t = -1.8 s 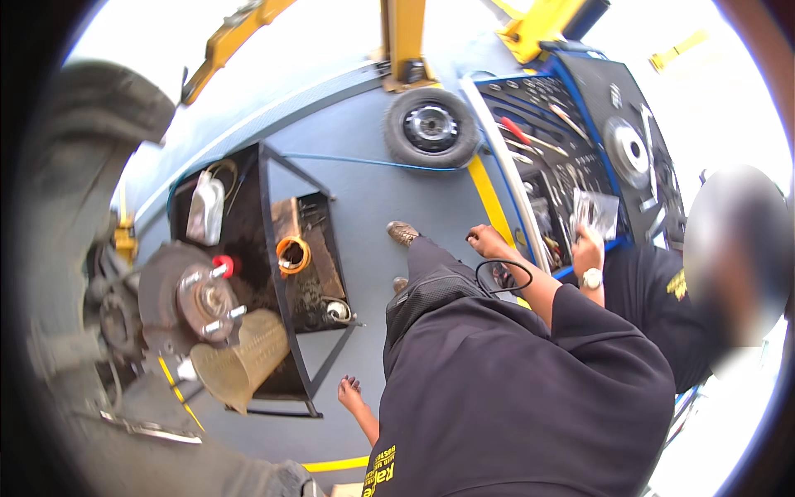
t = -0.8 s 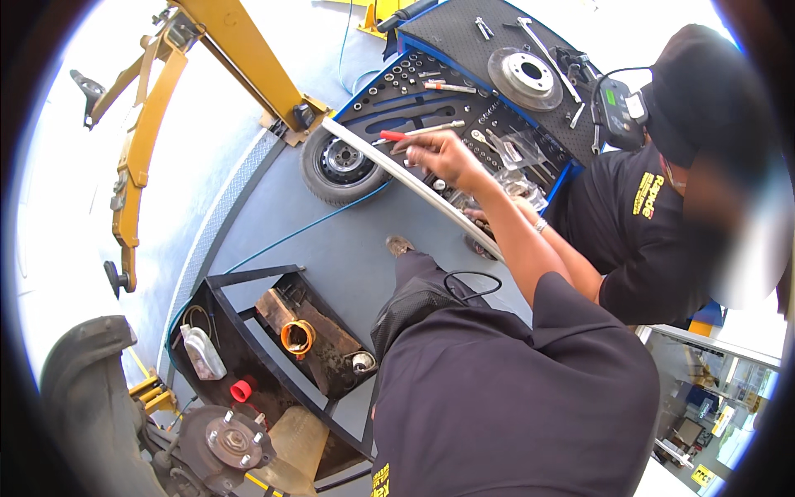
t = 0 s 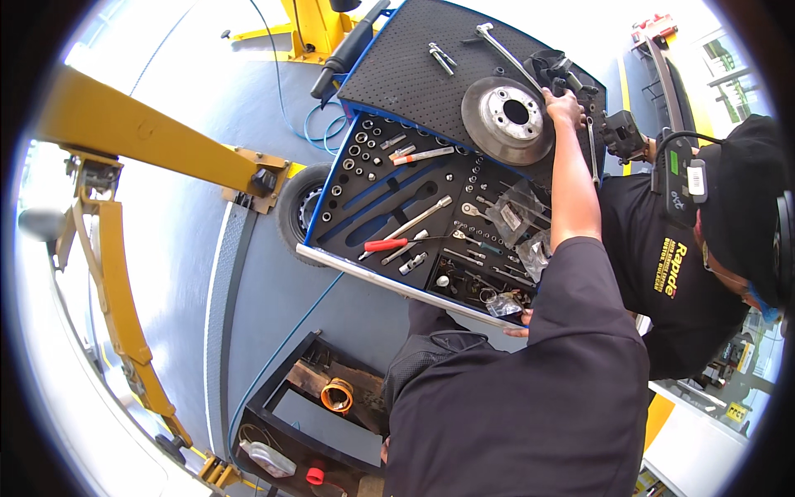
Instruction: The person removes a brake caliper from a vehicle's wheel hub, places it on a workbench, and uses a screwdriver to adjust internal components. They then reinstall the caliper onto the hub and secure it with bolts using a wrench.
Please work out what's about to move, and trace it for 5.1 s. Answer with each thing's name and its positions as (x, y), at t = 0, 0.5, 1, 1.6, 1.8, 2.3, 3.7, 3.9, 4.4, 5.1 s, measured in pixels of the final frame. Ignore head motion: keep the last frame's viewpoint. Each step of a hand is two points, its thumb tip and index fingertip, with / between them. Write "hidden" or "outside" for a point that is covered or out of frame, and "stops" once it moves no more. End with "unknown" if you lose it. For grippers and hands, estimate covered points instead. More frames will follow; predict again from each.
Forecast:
dark metal brake caliper bracket with guide pins: (563, 75) (577, 90) (431, 194) outside outside outside outside outside stops
left hand: (382, 427)/(386, 425) (359, 421)/(363, 418) (313, 410)/(316, 402) outside outside outside outside outside outside outside
right hand: (545, 89)/(568, 92) (599, 92)/(596, 90) (435, 191)/(427, 167) outside outside outside outside stops

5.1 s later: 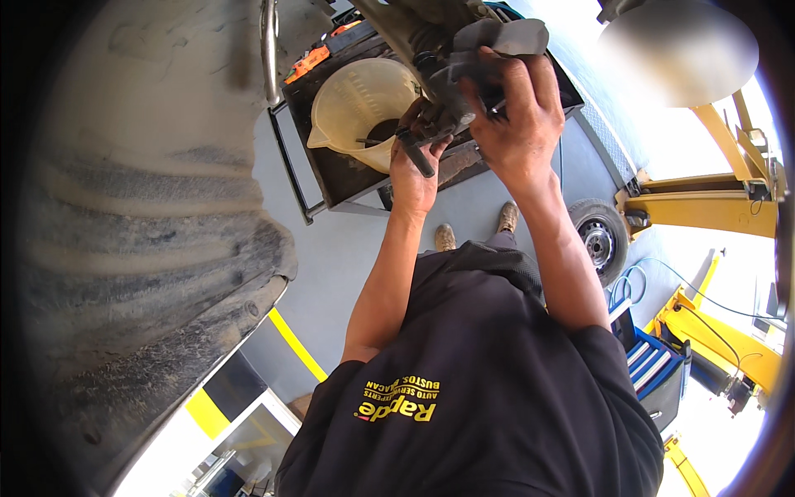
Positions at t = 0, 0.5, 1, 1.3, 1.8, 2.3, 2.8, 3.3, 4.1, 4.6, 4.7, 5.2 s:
left hand: (419, 130)/(415, 100) (402, 114)/(415, 93) (411, 105)/(433, 98) (406, 103)/(434, 91) (409, 102)/(434, 91) (408, 99)/(434, 94) (414, 100)/(435, 89) (412, 100)/(431, 95) stops
right hand: (468, 83)/(482, 51) (460, 87)/(471, 59) (459, 84)/(468, 60) (456, 83)/(464, 62) (458, 85)/(469, 62) (456, 86)/(472, 61) (462, 86)/(470, 58) (466, 86)/(479, 47) (472, 91)/(489, 58) (473, 88)/(492, 60) (469, 89)/(490, 59) (471, 84)/(488, 52)

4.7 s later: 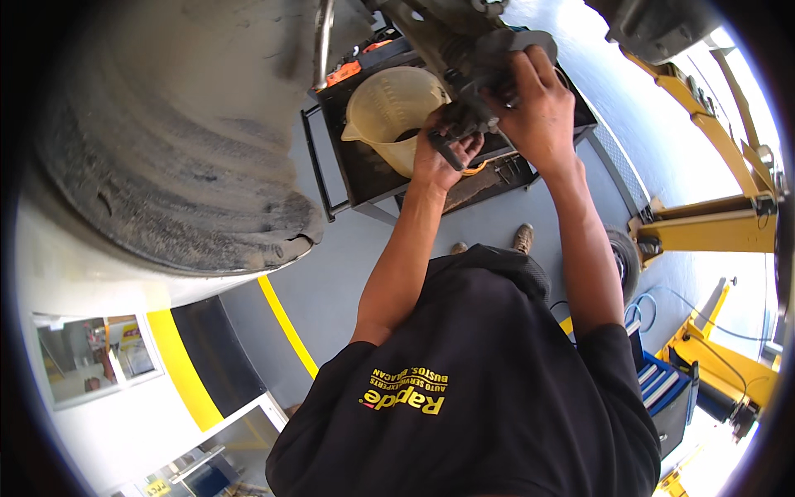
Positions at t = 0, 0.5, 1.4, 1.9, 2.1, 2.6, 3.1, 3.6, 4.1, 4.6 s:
dark metal brake caliper bracket with guide pins: (463, 122) (466, 120) (474, 112) (496, 95) (504, 83) (503, 84) (505, 85) stops
left hand: (439, 107)/(451, 105) (441, 106)/(455, 102) (446, 104)/(457, 103) (466, 86)/(478, 86) (480, 85)/(485, 79) (480, 85)/(486, 78) (480, 81)/(493, 78) stops
right hand: (489, 90)/(505, 63) (490, 85)/(504, 57) (492, 85)/(508, 60) (522, 68)/(534, 46) (534, 54)/(547, 32) (530, 56)/(540, 35) (532, 57)/(537, 31) (529, 63)/(534, 38) stops

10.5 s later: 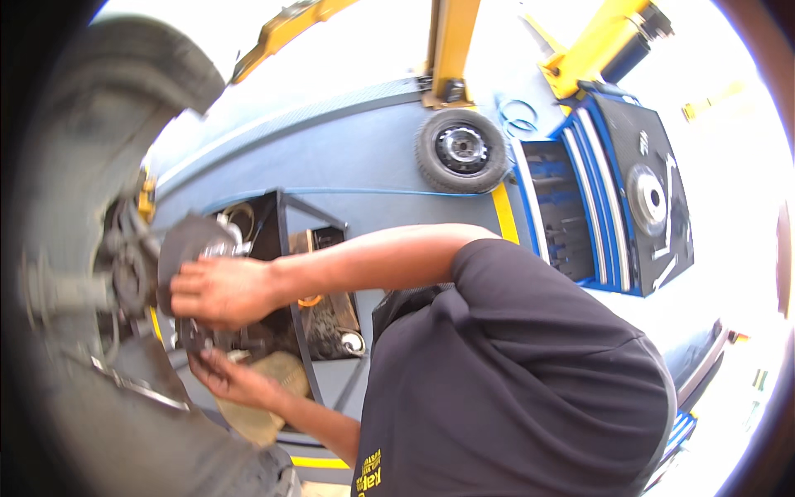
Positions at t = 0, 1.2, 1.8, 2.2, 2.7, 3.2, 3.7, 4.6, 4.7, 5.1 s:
dark metal brake caliper bracket with guide pins: (199, 335) (199, 337) (206, 317) (206, 325) (209, 333) (203, 326) (199, 318) (193, 326) (195, 341) (195, 329)
small metal bolt: hidden hidden (255, 148) (145, 331) hidden hidden hidden hidden hidden hidden
left hand: (201, 351)/(193, 344) (196, 316)/(188, 321) (209, 300)/(197, 313) (210, 309)/(199, 318) (211, 316)/(207, 320) (204, 313)/(198, 320) (204, 307)/(199, 314) (201, 306)/(173, 329) (201, 319)/(175, 343) (201, 308)/(177, 328)
right hand: (210, 324)/(191, 310) (648, 244)/(654, 246) (265, 147)/(248, 136) (144, 325)/(131, 315) (176, 325)/(163, 321) (175, 317)/(172, 308) (183, 306)/(173, 297) (175, 299)/(167, 298) (177, 314)/(168, 311) (173, 313)/(167, 306)

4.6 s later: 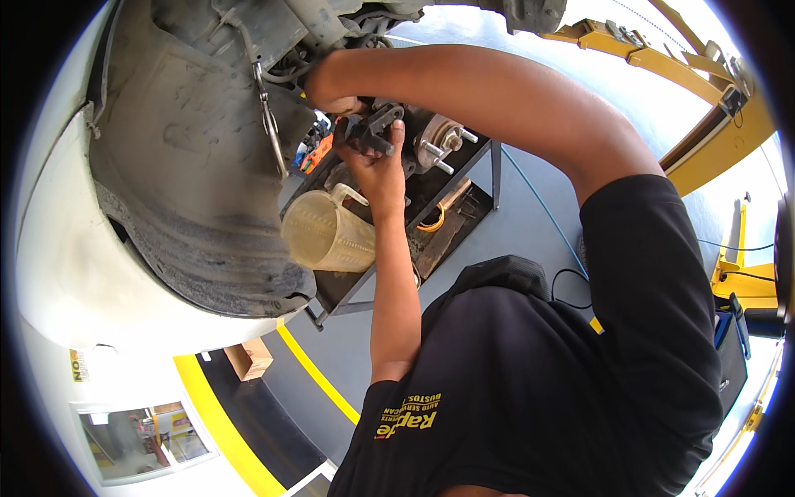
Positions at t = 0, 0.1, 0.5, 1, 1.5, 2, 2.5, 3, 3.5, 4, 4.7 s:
dark metal brake caliper bracket with guide pins: (371, 129) (360, 139) (370, 132) (373, 133) (372, 131) (367, 136) (368, 138) (388, 124) (377, 134) (368, 134) (359, 131)
left hand: (398, 124)/(351, 115) (387, 131)/(340, 123) (395, 125)/(355, 117) (398, 123)/(357, 114) (397, 121)/(352, 115) (391, 122)/(346, 120) (391, 122)/(352, 119) (414, 114)/(383, 100) (402, 131)/(368, 106) (381, 148)/(363, 118) (341, 111)/(351, 105)
right hand: (366, 105)/(359, 99) (360, 113)/(352, 105) (358, 109)/(357, 102) (368, 108)/(358, 94) (368, 109)/(361, 95) (361, 115)/(357, 104) (364, 117)/(365, 105) (373, 96)/(370, 90) (409, 141)/(411, 109) (394, 142)/(406, 105) (399, 135)/(408, 107)

